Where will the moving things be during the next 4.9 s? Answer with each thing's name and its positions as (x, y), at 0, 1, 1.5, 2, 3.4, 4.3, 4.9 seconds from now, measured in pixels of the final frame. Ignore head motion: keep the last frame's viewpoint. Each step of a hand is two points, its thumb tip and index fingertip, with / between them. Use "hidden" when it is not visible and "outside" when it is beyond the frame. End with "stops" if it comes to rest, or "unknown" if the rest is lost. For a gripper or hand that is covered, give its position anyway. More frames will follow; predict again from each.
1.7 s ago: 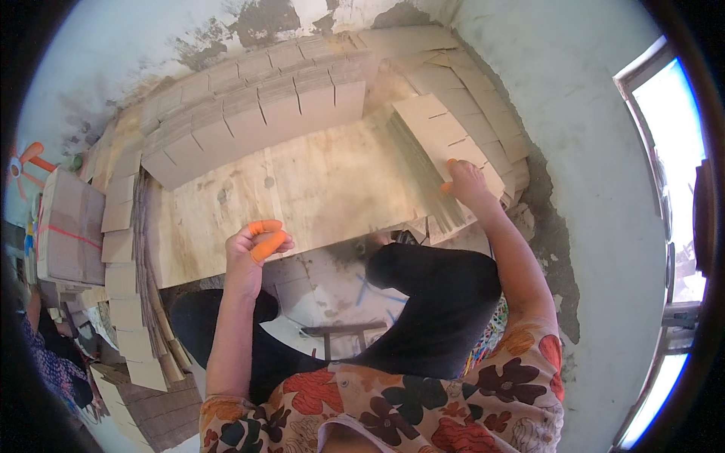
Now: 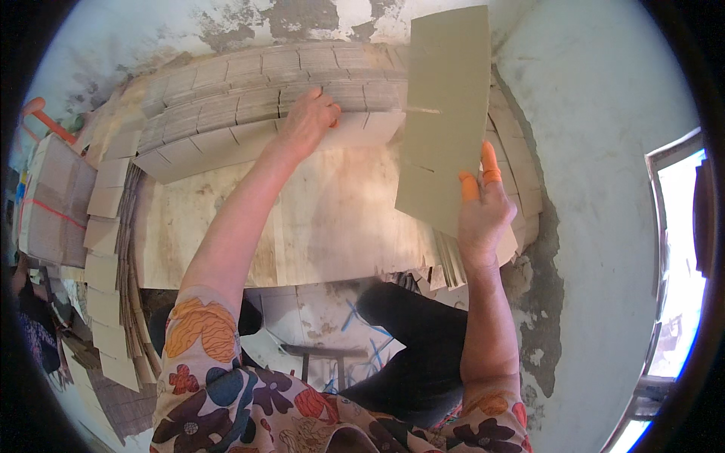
short slotted cardboard strip: (445, 119) (423, 119) (398, 120) (412, 112) (404, 142) (392, 135) (399, 158)
long slotted cardboard strip: hidden (276, 192) (295, 233) (346, 218) (334, 234) (324, 248) (323, 257)
long slotted cardboard strip: hidden hidden hidden hidden (274, 182) (317, 187) (305, 200)
long slotted cardboard strip: hidden hidden hidden hidden hidden (264, 125) (257, 149)
left hand: (330, 122)/(332, 118) (351, 172)/(355, 169) (381, 211)/(378, 192) (327, 119)/(334, 102) (378, 164)/(364, 148) (327, 109)/(330, 105) (350, 125)/(344, 117)
right hand: (466, 179)/(489, 145) (450, 185)/(468, 142) (422, 203)/(434, 153) (421, 203)/(439, 155) (424, 222)/(431, 175) (412, 238)/(421, 195) (421, 247)/(422, 198)

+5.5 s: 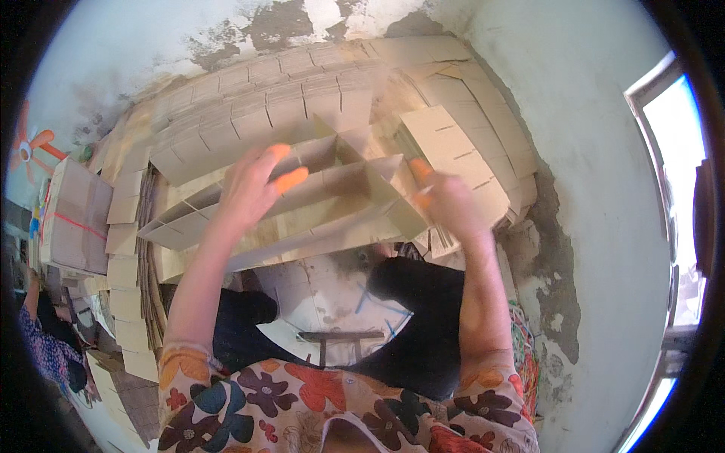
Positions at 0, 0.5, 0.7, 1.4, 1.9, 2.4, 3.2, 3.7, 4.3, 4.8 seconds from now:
long slotted cardboard strip: (300, 238) (304, 239) (297, 240) (296, 240) (299, 237) (293, 242) (284, 245) stops
long slotted cardboard strip: (244, 181) (244, 181) (244, 181) (244, 181) (244, 181) (244, 181) (236, 185) (232, 188) (245, 180) (255, 169)
short slotted cardboard strip: (453, 159) (457, 158) (459, 155) (454, 157) (463, 158) (349, 153) (329, 170) (317, 182) (305, 194) (297, 204)
short slotted cardboard strip: hidden hidden hidden hidden hidden hidden (437, 164) (437, 164) (437, 164) (453, 158)
left hand: (297, 176)/(284, 153) (269, 247)/(256, 226) (266, 247)/(254, 228) (279, 243)/(266, 223) (285, 241)/(272, 223) (288, 242)/(280, 236) (272, 194)/(270, 189) (278, 161)/(267, 156) (277, 156)/(268, 154) (230, 259)/(215, 250)
right hand: (424, 193)/(427, 169) (455, 199)/(456, 192) (459, 191)/(456, 189) (456, 185)/(457, 178) (469, 179)/(469, 167) (413, 168)/(408, 133) (391, 175)/(383, 142) (386, 176)/(374, 143) (363, 198)/(353, 191) (447, 208)/(461, 177)

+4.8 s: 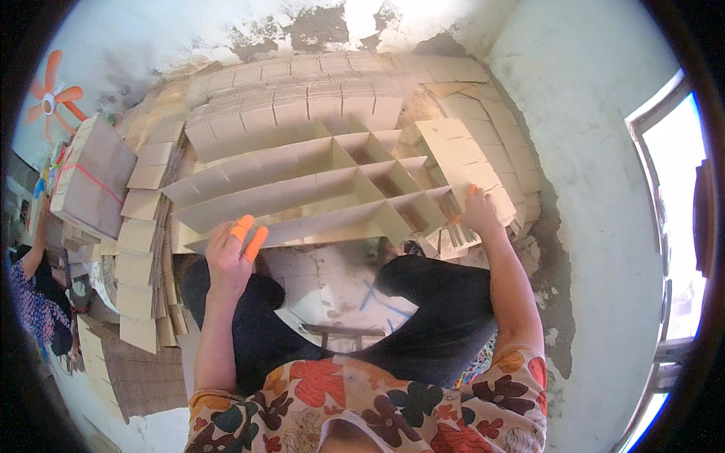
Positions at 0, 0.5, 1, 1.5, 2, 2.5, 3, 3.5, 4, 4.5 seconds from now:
long slotted cardboard strip: (315, 228) (315, 228) (304, 227) (304, 228) (300, 231) (309, 234) (316, 234) (338, 231) (338, 231) (309, 234)
short slotted cardboard strip: (467, 168) (437, 117) (325, 167) (324, 168) (313, 180) (323, 190) (327, 202) stops
short slotted cardboard strip: hidden hidden (466, 172) (466, 172) (466, 172) (466, 172) (466, 172) (466, 172) (474, 170) (349, 151)
left hand: (260, 232)/(250, 219) (273, 245)/(261, 229) (313, 227)/(309, 218) (311, 222)/(308, 217) (313, 221)/(311, 216) (313, 221)/(310, 218) (321, 226)/(314, 208) (337, 238)/(329, 195) (269, 234)/(258, 209) (265, 231)/(255, 220)
right hand: (457, 214)/(472, 187) (476, 177)/(474, 135) (394, 188)/(375, 142) (384, 183)/(360, 144) (356, 193)/(335, 160) (356, 218)/(360, 200) (365, 249)/(379, 240) (466, 214)/(482, 192) (474, 196)/(469, 173) (420, 168)/(407, 130)

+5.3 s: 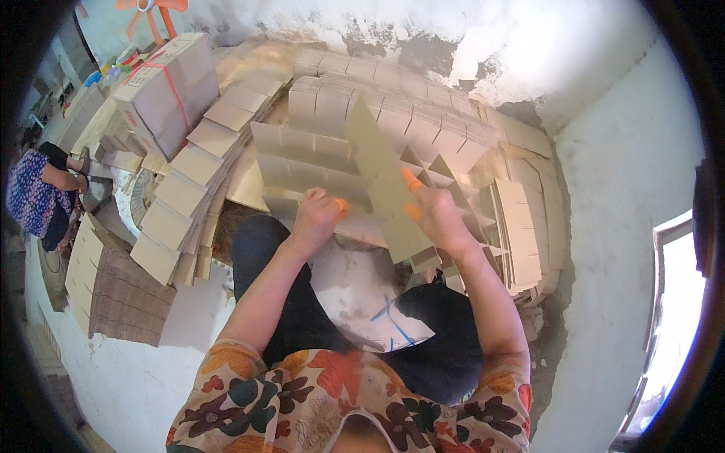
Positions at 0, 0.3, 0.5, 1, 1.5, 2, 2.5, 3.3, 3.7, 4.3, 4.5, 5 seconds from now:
long slotted cardboard strip: (365, 229) (366, 226) (363, 226) (375, 228) (375, 228) (375, 228) (375, 228) (351, 228) (342, 224) (337, 220) (334, 220) (371, 227)
short slotted cardboard strip: (383, 179) (378, 177) (375, 187) (378, 201) stops
short slotted cardboard strip: (520, 232) (520, 232) (520, 232) (520, 232) (517, 232) (520, 228) (554, 200) (348, 162) (342, 159) (341, 154) (341, 157) (337, 161)
left hand: (342, 214)/(343, 208) (346, 213)/(346, 208) (347, 212)/(347, 206) (390, 237)/(393, 194) (354, 222)/(350, 184) (325, 204)/(320, 180) (392, 240)/(397, 208) (326, 211)/(324, 203) (326, 209)/(325, 202) (329, 207)/(327, 202) stops
right hand: (407, 207)/(406, 173) (398, 203)/(394, 186) (393, 205)/(390, 196) (506, 211)/(521, 199) (510, 264)/(518, 254) (512, 253)/(516, 238) (547, 240)/(555, 222) (386, 188)/(388, 156) (372, 195)/(378, 144) (372, 189)/(379, 140) (372, 192)/(379, 143) (361, 193)/(360, 167)

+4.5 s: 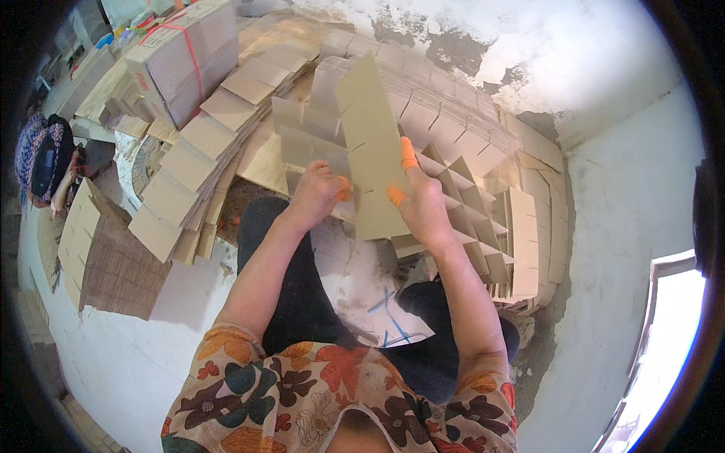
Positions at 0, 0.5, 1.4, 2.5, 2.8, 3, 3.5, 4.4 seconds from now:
long slotted cardboard strip: (347, 208) (384, 220) (391, 217) (391, 217) (391, 217) (385, 211) (385, 220) (382, 214)
short slotted cardboard strip: (373, 147) (362, 151) (359, 183) stops
short slotted cardboard strip: (524, 242) (524, 242) (524, 242) (523, 237) (548, 184) (441, 145) (331, 136) (315, 138)
left hand: (346, 197)/(344, 190) (347, 193)/(345, 188) (351, 220)/(373, 180) (320, 181)/(305, 153) (309, 180)/(293, 158) (306, 185)/(300, 170) (306, 186)/(303, 177) (310, 182)/(306, 173)
right hand: (396, 186)/(410, 137) (382, 185)/(383, 158) (530, 245)/(547, 242) (517, 273)/(522, 255) (545, 232)/(558, 206) (478, 191)/(489, 147) (366, 161)/(361, 122) (338, 163)/(336, 150)

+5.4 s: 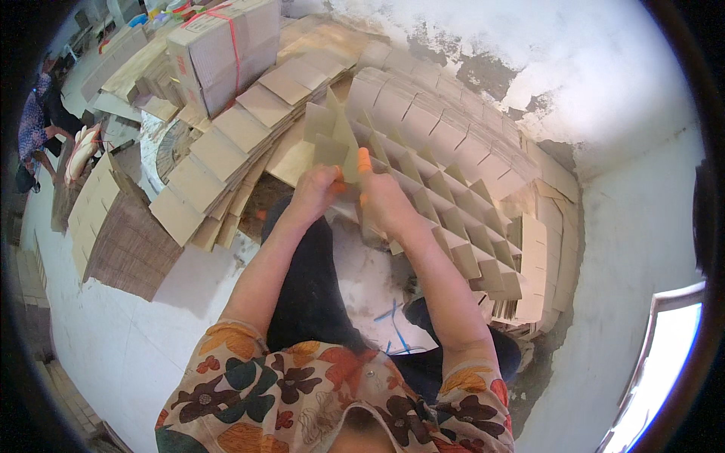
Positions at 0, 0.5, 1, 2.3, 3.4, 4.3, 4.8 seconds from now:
long slotted cardboard strip: (402, 232) (411, 228) (393, 221) (381, 208) hidden hidden hidden
short slotted cardboard strip: (346, 153) (344, 172) hidden hidden hidden hidden hidden
short slotted cardboard strip: (534, 270) (534, 270) (534, 270) (534, 270) (531, 265) (548, 255) (457, 219)
left hand: (336, 185)/(338, 178) (337, 192)/(339, 174) (349, 172)/(370, 150) (357, 175)/(369, 161) (270, 153)/(259, 139) (343, 222)/(331, 209) (439, 203)/(438, 196)
right hand: (369, 196)/(366, 175) (365, 211)/(372, 183) (421, 203)/(436, 182) (407, 229)/(422, 221) (507, 285)/(526, 281) (534, 280)/(543, 274) (474, 253)/(502, 210)

